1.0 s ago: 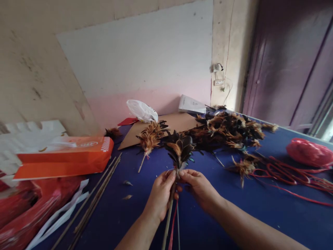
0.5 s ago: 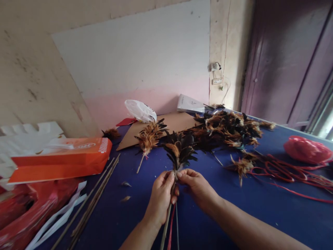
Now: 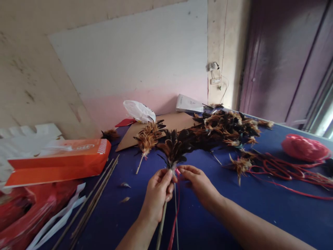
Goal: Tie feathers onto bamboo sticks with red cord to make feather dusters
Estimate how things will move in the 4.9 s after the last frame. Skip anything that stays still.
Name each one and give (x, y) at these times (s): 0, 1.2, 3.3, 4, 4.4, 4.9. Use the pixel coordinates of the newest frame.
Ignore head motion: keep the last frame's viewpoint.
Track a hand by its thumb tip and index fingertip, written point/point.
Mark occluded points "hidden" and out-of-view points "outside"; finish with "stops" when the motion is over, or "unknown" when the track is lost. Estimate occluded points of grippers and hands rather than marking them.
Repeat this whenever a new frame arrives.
bamboo stick with dark feather head: (171, 170) (175, 170) (187, 185) (183, 166) (178, 167) (171, 168)
red cord: (176, 212) (209, 224) (219, 245) (217, 211) (214, 208) (198, 180)
left hand: (173, 170)/(173, 174) (170, 181)/(177, 180) (185, 190)/(187, 195) (182, 170)/(185, 174) (179, 170)/(180, 177) (170, 172)/(172, 176)
right hand: (180, 169)/(177, 171) (179, 182)/(174, 188) (260, 214)/(243, 198) (188, 173)/(187, 179) (186, 175)/(186, 184) (189, 179)/(188, 187)

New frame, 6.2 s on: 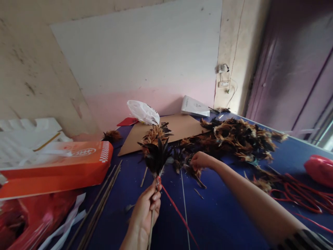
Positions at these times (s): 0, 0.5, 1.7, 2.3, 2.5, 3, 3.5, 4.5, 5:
bamboo stick with dark feather head: (158, 178) (157, 177) (173, 185) (168, 181) (170, 184) (173, 186) (172, 186) (181, 193) (190, 216)
red cord: (180, 212) (180, 212) (180, 212) (180, 212) (180, 212) (180, 212) (180, 212) (234, 223) (275, 230)
bunch of black feathers: (182, 160) (176, 159) (182, 162) (184, 162) (182, 161) (181, 160) (180, 160) (188, 166) (224, 224)
left hand: (156, 186)/(158, 181) (155, 185)/(158, 180) (173, 186)/(174, 189) (168, 185)/(170, 187) (170, 186)/(172, 188) (171, 186)/(176, 193) (174, 188)/(174, 197) (181, 193)/(184, 200) (179, 223)/(193, 210)
right hand: (191, 162)/(193, 167) (179, 171)/(181, 171) (177, 186)/(180, 192) (183, 183)/(187, 189) (176, 188)/(182, 193) (173, 189)/(179, 197) (176, 190)/(177, 193) (176, 224)/(176, 227) (215, 203)/(215, 212)

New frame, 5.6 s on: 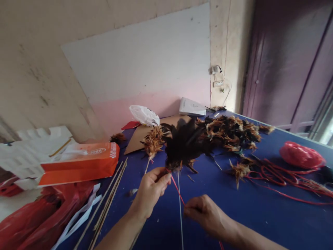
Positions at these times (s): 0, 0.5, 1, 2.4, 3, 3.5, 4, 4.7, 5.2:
bamboo stick with dark feather head: (171, 172) (189, 190) (168, 179) (155, 168) (157, 168) (158, 169) (159, 169) stops
red cord: (181, 197) (203, 210) (233, 227) (176, 192) stops
bunch of black feathers: (186, 144) (214, 178) (188, 158) (156, 152) (158, 153) (159, 153) (160, 152) (162, 153) (164, 154)
bunch of long dark feathers: hidden hidden hidden hidden (193, 155) (195, 156) (200, 151) (202, 150) (191, 148)
small brown feather tuft: (185, 158) (185, 158) (185, 158) (185, 158) (185, 158) (192, 162) (199, 165) stops
left hand: (171, 174)/(172, 174) (179, 196)/(187, 195) (164, 188)/(169, 188) (155, 172)/(156, 171) (156, 172)/(157, 171) (157, 173)/(158, 172) (158, 173)/(160, 171) (159, 174)/(160, 172) (162, 173)/(163, 173)
right hand: (185, 210)/(187, 222) (187, 195)/(190, 210) (185, 190)/(183, 196) (182, 154)/(178, 153) (209, 163)/(205, 164) (191, 166)/(196, 165) (201, 157)/(203, 158) (199, 160)/(200, 160) (188, 160)/(190, 161)

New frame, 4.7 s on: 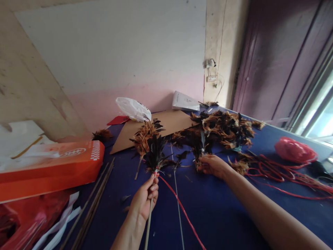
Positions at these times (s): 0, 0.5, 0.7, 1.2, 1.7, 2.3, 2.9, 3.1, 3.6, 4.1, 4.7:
bamboo stick with dark feather head: (156, 173) (157, 173) (158, 175) (160, 177) (162, 176) (164, 176) (162, 176) (165, 176) (162, 175) (161, 174) (165, 177)
bunch of long dark feathers: (201, 148) (190, 146) (178, 150) (176, 153) (178, 154) (180, 156) stops
left hand: (154, 177)/(155, 176) (157, 177)/(159, 177) (159, 177)/(160, 178) (163, 177)/(164, 177) (165, 177)/(165, 177) (165, 178)/(166, 175) (166, 179)/(166, 175) (167, 179)/(168, 175) (164, 178)/(165, 176) (164, 176)/(165, 180) (166, 177)/(169, 179)
right hand: (198, 159)/(199, 159) (187, 161)/(189, 162) (173, 168)/(175, 170) (165, 174)/(167, 178) (166, 173)/(167, 176) (165, 176)/(166, 179) (168, 175)/(168, 179) (168, 174)/(170, 178) (173, 169)/(174, 169) (172, 172)/(172, 175) (169, 178)/(171, 183)

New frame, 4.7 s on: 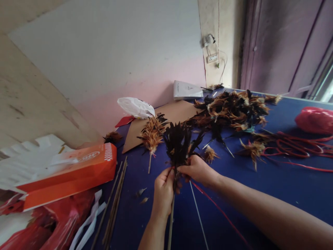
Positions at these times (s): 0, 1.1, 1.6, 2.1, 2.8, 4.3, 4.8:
bamboo stick with dark feather head: (175, 168) (176, 168) (175, 167) (164, 163) (169, 164) (176, 166) (175, 167)
bunch of long dark feathers: (187, 146) (190, 147) (187, 146) (171, 140) (176, 140) (183, 142) (183, 143)
left hand: (176, 168)/(180, 169) (175, 169)/(179, 175) (179, 170)/(181, 171) (164, 169)/(165, 169) (169, 169)/(171, 174) (176, 171)/(179, 176) (177, 172)/(178, 179)
right hand: (179, 168)/(181, 173) (176, 171)/(178, 175) (175, 169)/(180, 175) (184, 154)/(185, 157) (169, 170)/(170, 176) (174, 167)/(176, 173) (173, 170)/(176, 176)

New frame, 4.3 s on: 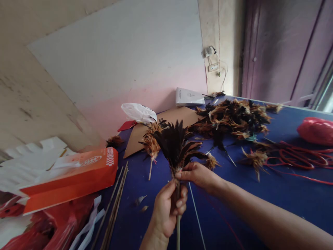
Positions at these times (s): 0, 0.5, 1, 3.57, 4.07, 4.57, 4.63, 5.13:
bamboo stick with dark feather head: (177, 173) (177, 174) (180, 177) (122, 163) (176, 170) (190, 181) (192, 182) (187, 191)
red cord: (221, 215) (220, 213) (218, 211) hidden (237, 222) outside outside outside
bunch of long dark feathers: (185, 149) (185, 150) (189, 149) (125, 139) (183, 144) (209, 154) (213, 155) (208, 164)
left hand: (178, 178)/(181, 184) (179, 179)/(180, 187) (181, 184)/(184, 193) (128, 164)/(129, 169) (178, 172)/(181, 178) (192, 193)/(194, 194) (194, 196)/(198, 197) (180, 202)/(186, 202)
right hand: (176, 175)/(178, 180) (175, 177)/(178, 184) (181, 182)/(183, 186) unknown

